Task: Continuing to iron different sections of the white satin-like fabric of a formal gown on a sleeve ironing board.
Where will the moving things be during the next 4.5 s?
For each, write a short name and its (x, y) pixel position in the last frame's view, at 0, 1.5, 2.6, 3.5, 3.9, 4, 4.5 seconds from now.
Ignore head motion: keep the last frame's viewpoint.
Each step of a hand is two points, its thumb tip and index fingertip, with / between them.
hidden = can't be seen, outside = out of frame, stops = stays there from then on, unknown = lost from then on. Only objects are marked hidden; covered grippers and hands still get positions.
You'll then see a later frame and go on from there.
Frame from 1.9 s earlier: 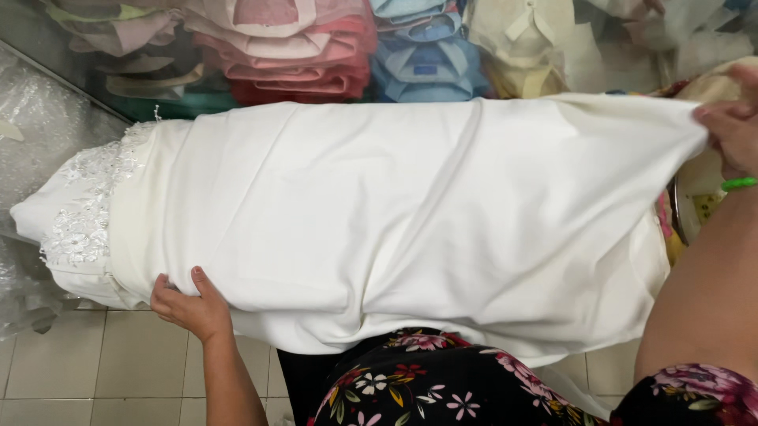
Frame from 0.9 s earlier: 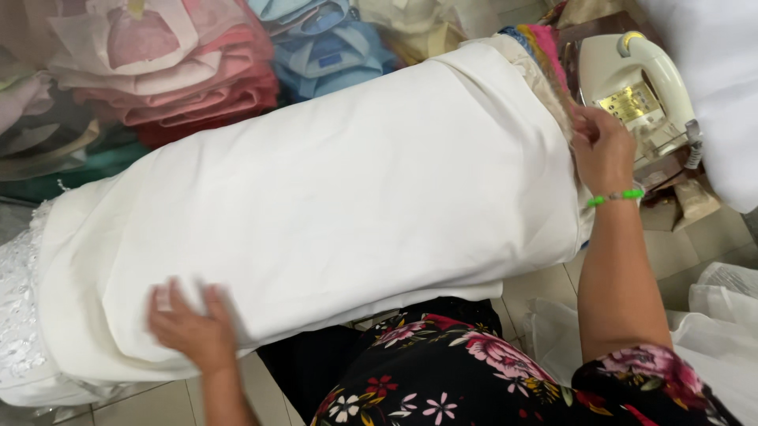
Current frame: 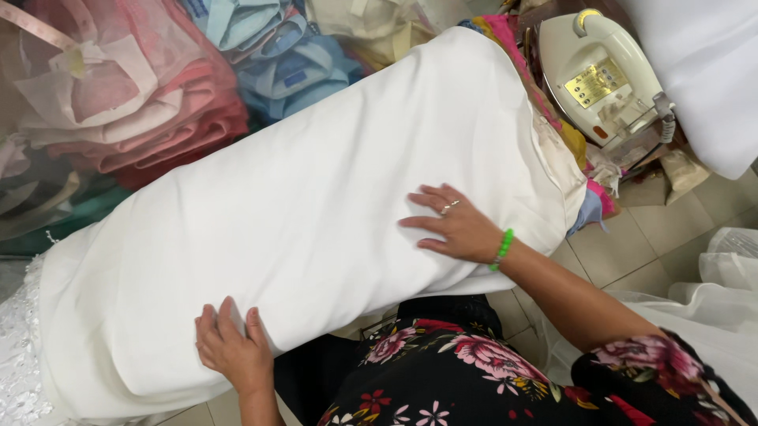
cream electric iron: (600, 80) (594, 80) (471, 92) (494, 62) (532, 156) (531, 141) (516, 118)
left hand: (253, 317)/(228, 309) (242, 317)/(225, 312) (245, 313)/(223, 309) (243, 313)/(223, 309) (239, 314)/(222, 308) stops
right hand: (424, 241)/(412, 215) (593, 76)/(617, 74) (483, 90)/(490, 71) (511, 53)/(522, 38) (560, 153)/(580, 139) (559, 131)/(574, 122) (543, 114)/(559, 101)

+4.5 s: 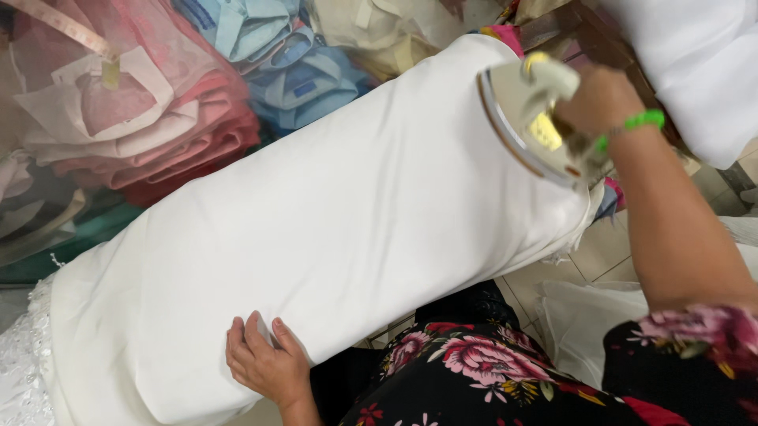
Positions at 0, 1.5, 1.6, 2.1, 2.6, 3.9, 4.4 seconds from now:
white satin gown with lace bodice: (287, 243) (287, 256) (288, 252) (292, 251) (292, 265) (285, 268) (276, 261)
cream electric iron: (537, 118) (373, 140) (365, 142) (363, 302) (241, 210) (303, 174) (301, 314)
left hand: (274, 327)/(255, 322) (272, 394)/(245, 414) (280, 391)/(266, 405) (300, 384)/(303, 383) (304, 391)/(309, 395) (305, 395)/(310, 398) (302, 395)/(302, 395)
right hand: (564, 113)/(576, 101) (385, 131)/(381, 109) (375, 135)/(371, 115) (381, 312)/(367, 295) (245, 198)/(242, 186) (305, 160)/(307, 144) (308, 322)/(292, 290)

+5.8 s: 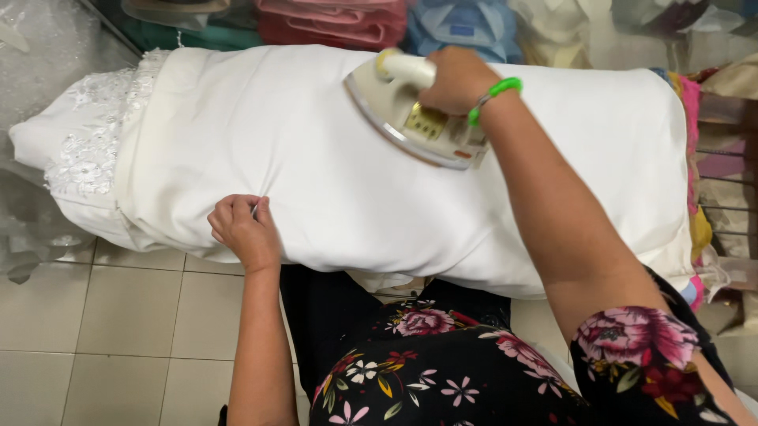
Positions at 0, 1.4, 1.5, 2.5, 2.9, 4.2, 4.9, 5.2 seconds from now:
white satin gown with lace bodice: (338, 163) hidden hidden (356, 154) (356, 154) (371, 147) (335, 157) (326, 159)
cream electric iron: (417, 110) (582, 180) (578, 165) (589, 122) (543, 227) (595, 270) (570, 148) (546, 265)
right hand: (428, 107)/(429, 99) (612, 182)/(615, 173) (610, 169)/(614, 160) (618, 120)/(626, 106) (568, 249)/(563, 239) (632, 302)/(633, 286) (594, 155)/(593, 139) (588, 297)/(587, 281)

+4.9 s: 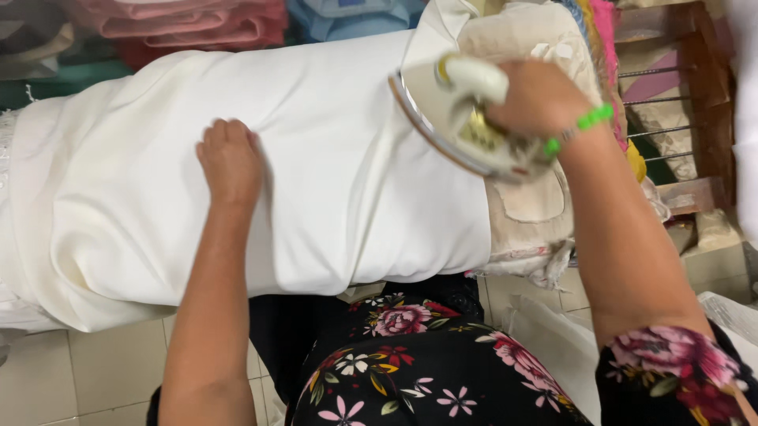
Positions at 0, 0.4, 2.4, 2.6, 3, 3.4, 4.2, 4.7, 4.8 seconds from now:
white satin gown with lace bodice: (237, 180) (232, 183) (206, 198) (210, 197) (306, 187) (269, 204) (284, 202) (263, 200) (264, 200)
cream electric iron: (470, 116) (474, 245) (614, 265) (614, 254) (617, 219) (619, 177) (267, 165) (244, 230) (245, 226)
left hand: (249, 138)/(242, 141) (189, 102)/(182, 102) (358, 162)/(360, 151) (406, 117)/(401, 116) (682, 214)/(670, 218) (354, 253)/(353, 244) (227, 305)/(232, 308) (232, 303)/(238, 308) (233, 303)/(239, 307)
right hand: (494, 120)/(493, 100) (519, 271)/(516, 253) (655, 279)/(647, 247) unknown

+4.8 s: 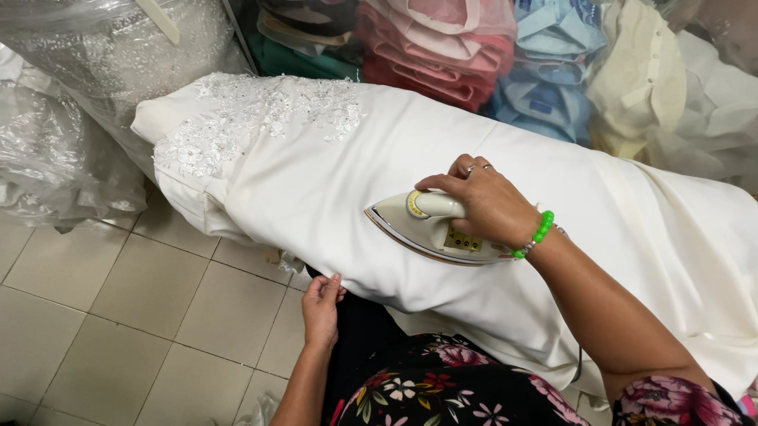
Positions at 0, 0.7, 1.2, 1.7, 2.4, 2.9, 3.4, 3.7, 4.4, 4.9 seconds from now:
white satin gown with lace bodice: (411, 213) (409, 210) (403, 209) (410, 199) (415, 210) (412, 207) (415, 210) (416, 207) (415, 205) (427, 214)
cream electric iron: (441, 225) (342, 218) (396, 150) (414, 252) (461, 158) (443, 147) (457, 129) (537, 159) (407, 103) (509, 140)
right hand: (458, 226)/(426, 192) (355, 227)/(357, 213) (410, 149)/(411, 141) (442, 268)/(429, 248) (476, 158)/(483, 153) (452, 145)/(468, 144) (473, 121)/(483, 123) (556, 153)/(563, 147) (427, 98)/(432, 100) (526, 135)/(531, 136)

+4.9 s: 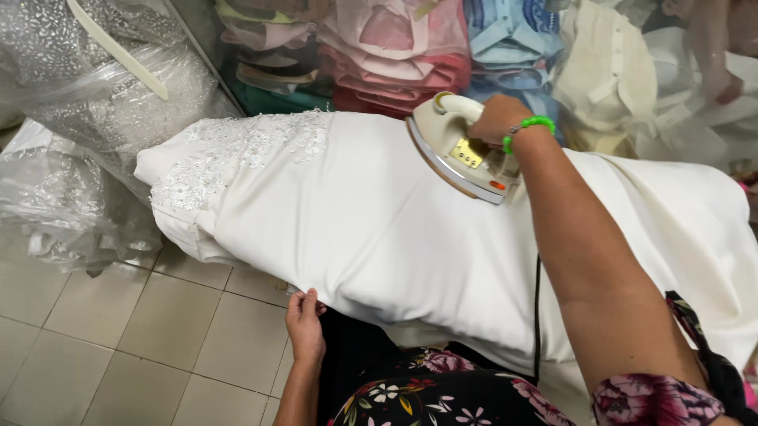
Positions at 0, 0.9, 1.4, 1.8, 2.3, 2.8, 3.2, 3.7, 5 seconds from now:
white satin gown with lace bodice: (403, 225) (409, 227) (399, 221) (389, 218) stops
cream electric iron: (462, 147) (467, 201) (457, 270) (403, 191) (395, 241) (480, 164) (389, 206) (412, 187) (406, 147)
left hand: (312, 297)/(314, 308) (292, 294)/(294, 298) (315, 287)/(311, 300) (314, 285)/(308, 302) (316, 286)/(313, 295) (316, 286)/(311, 294) (285, 280)/(275, 283) (255, 263)/(240, 268) (234, 262)/(237, 264)
right hand: (475, 140)/(483, 140) (482, 200)/(485, 186) (487, 278)/(479, 265) (416, 188)/(418, 171) (416, 251)/(414, 235) (490, 163)/(507, 148) (393, 221)/(399, 201) (420, 193)/(424, 176) (413, 148)/(423, 137)

